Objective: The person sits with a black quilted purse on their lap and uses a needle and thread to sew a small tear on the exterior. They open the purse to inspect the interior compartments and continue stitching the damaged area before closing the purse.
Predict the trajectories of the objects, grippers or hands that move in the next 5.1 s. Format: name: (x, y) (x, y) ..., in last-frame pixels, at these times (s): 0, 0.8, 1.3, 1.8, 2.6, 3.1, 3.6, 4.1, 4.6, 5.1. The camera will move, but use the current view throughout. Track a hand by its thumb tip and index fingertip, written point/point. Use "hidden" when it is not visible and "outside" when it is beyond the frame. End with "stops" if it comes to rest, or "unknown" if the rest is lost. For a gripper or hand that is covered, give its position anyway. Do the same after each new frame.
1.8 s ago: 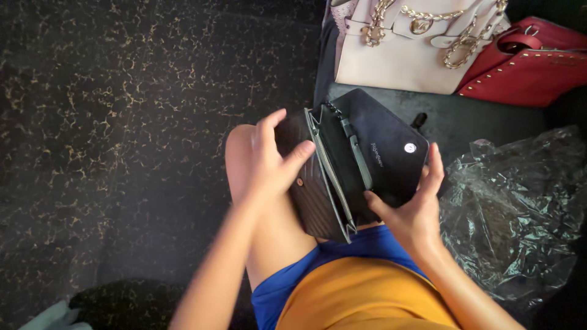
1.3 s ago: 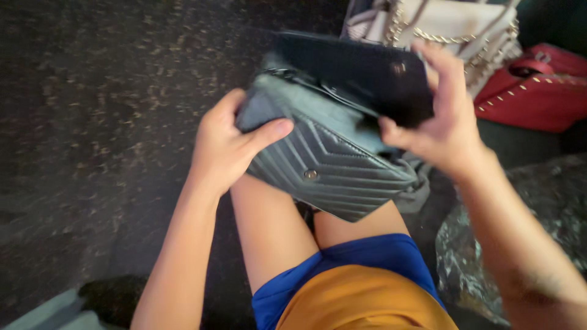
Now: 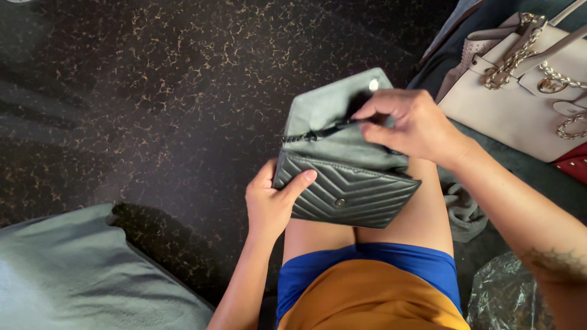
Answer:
black quilted purse with chain strap: (341, 165) (330, 197) (329, 199) (330, 208) (329, 200) (327, 200) (329, 199) stops
left hand: (312, 172)/(300, 163) (297, 176)/(269, 149) (306, 171)/(292, 154) (309, 177)/(289, 157) (296, 173)/(274, 152) (296, 174)/(289, 170) (295, 177)/(289, 174) (289, 163)/(276, 158) (281, 160)/(278, 164) (306, 179)/(292, 178)
right hand: (364, 130)/(360, 117) (344, 167)/(333, 155) (344, 178)/(341, 163) (356, 182)/(365, 162) (364, 164)/(365, 154) (330, 187)/(333, 171) (324, 182)/(331, 176) (322, 175)/(323, 168) stops

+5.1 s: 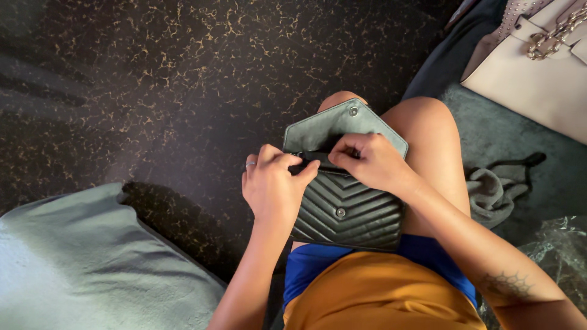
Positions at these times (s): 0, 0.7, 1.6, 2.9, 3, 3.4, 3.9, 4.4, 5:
black quilted purse with chain strap: (342, 185) (344, 184) (324, 186) (322, 180) (323, 179) (327, 164) (372, 132) (365, 130) (364, 133)
left hand: (314, 165)/(298, 163) (310, 162)/(301, 160) (282, 170)/(268, 159) (247, 161)/(259, 169) (246, 159)/(259, 168) (242, 158)/(256, 168) (274, 132)/(288, 131) (277, 144)/(295, 141) (283, 148)/(300, 130)
right hand: (333, 157)/(333, 155) (333, 160)/(335, 156) (382, 166)/(375, 159) (411, 160)/(403, 139) (408, 161)/(394, 141) (426, 126)/(421, 111) (474, 112)/(480, 95) (378, 135)/(385, 138) (371, 133)/(388, 137)

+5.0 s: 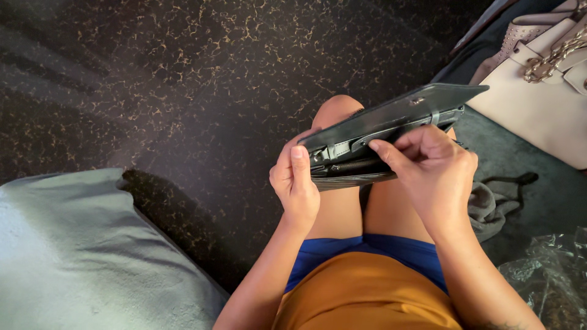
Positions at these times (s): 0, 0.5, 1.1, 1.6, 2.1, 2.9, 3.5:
black quilted purse with chain strap: (371, 140) (374, 141) (371, 150) (371, 155) (371, 157) (369, 148) (363, 150)
left hand: (296, 147)/(312, 133) (293, 146)/(309, 132) (291, 147)/(310, 135) (292, 148)/(310, 135) (309, 154)/(315, 134) (336, 149)/(314, 120) (321, 145)/(305, 137)
right hand: (378, 141)/(394, 146) (373, 147)/(397, 156) (381, 153)/(392, 139) (381, 160)/(407, 154) (388, 158)/(416, 155) (391, 145)/(407, 143) (385, 156)/(401, 154)

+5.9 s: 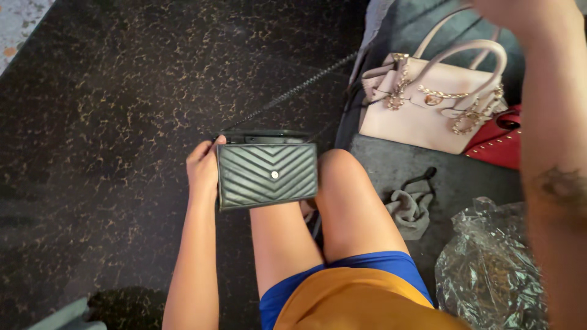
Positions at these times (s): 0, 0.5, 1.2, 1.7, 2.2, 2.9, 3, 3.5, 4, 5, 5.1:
black quilted purse with chain strap: (268, 171) (262, 167) (321, 208) (318, 211) (317, 207) (316, 201) (316, 201) (318, 202) (320, 201) stops
left hand: (221, 139)/(223, 150) (210, 151)/(219, 157) (266, 182)/(272, 166) (294, 180)/(291, 169) (290, 159)/(285, 154) (278, 168)/(274, 159) (281, 182)/(277, 173) (289, 188)/(286, 177) (285, 179)/(286, 173) (300, 183)/(295, 176) (318, 185)/(315, 174)
right hand: (486, 16)/(488, 10) (508, 49)/(508, 46) (485, 67)/(484, 63) (410, 142)/(410, 135) (319, 196)/(318, 181) (316, 181)/(316, 171) (314, 184)/(314, 173) (308, 178)/(313, 173) (312, 170)/(311, 167) (365, 182)/(366, 171) (373, 189)/(374, 178)

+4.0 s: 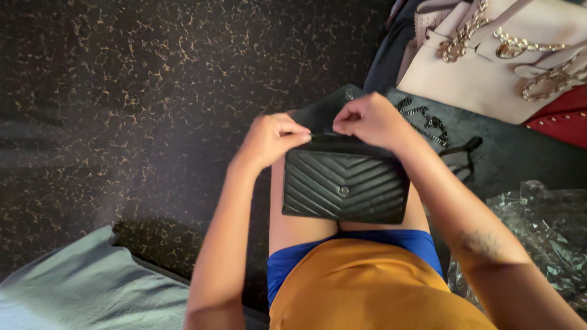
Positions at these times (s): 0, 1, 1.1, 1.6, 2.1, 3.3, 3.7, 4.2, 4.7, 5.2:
left hand: (307, 138)/(307, 130) (324, 145)/(319, 135) (347, 148)/(343, 135) (375, 149)/(371, 139) (368, 147)/(361, 139) (339, 123)/(343, 121) (324, 140)/(315, 124) (309, 143)/(302, 134) (305, 137)/(305, 132) (308, 132)/(315, 125)
right hand: (338, 128)/(337, 124) (400, 145)/(402, 132) (408, 153)/(411, 140) (410, 151)/(417, 147) (396, 147)/(400, 141) (375, 153)/(391, 114) (375, 131)/(375, 112) (320, 143)/(323, 128) (326, 141)/(329, 135) (330, 130)/(324, 126)

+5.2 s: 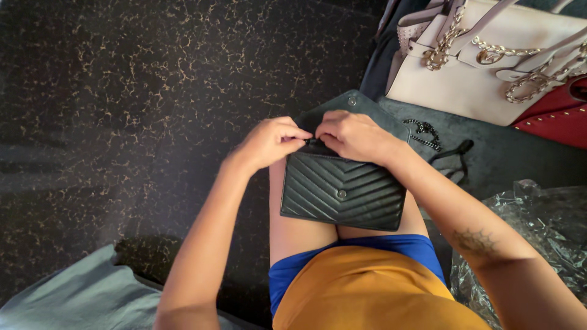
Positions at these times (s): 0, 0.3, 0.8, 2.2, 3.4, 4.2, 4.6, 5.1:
black quilted purse with chain strap: (344, 171) (346, 170) (345, 169) (346, 167) (345, 168) (348, 179) (339, 181) (345, 180)
left hand: (304, 143)/(310, 136) (304, 147)/(304, 143) (302, 149)/(301, 140) (314, 147)/(309, 135) (311, 150)/(309, 136) (312, 177)/(295, 162) (298, 183)/(273, 161) (323, 161)/(323, 152)
right hand: (325, 140)/(320, 136) (329, 147)/(325, 143) (325, 153)/(332, 141) (326, 141)/(328, 137) (325, 142)/(322, 127) (368, 163)/(356, 144) (369, 160)/(364, 151) (370, 149)/(363, 138)

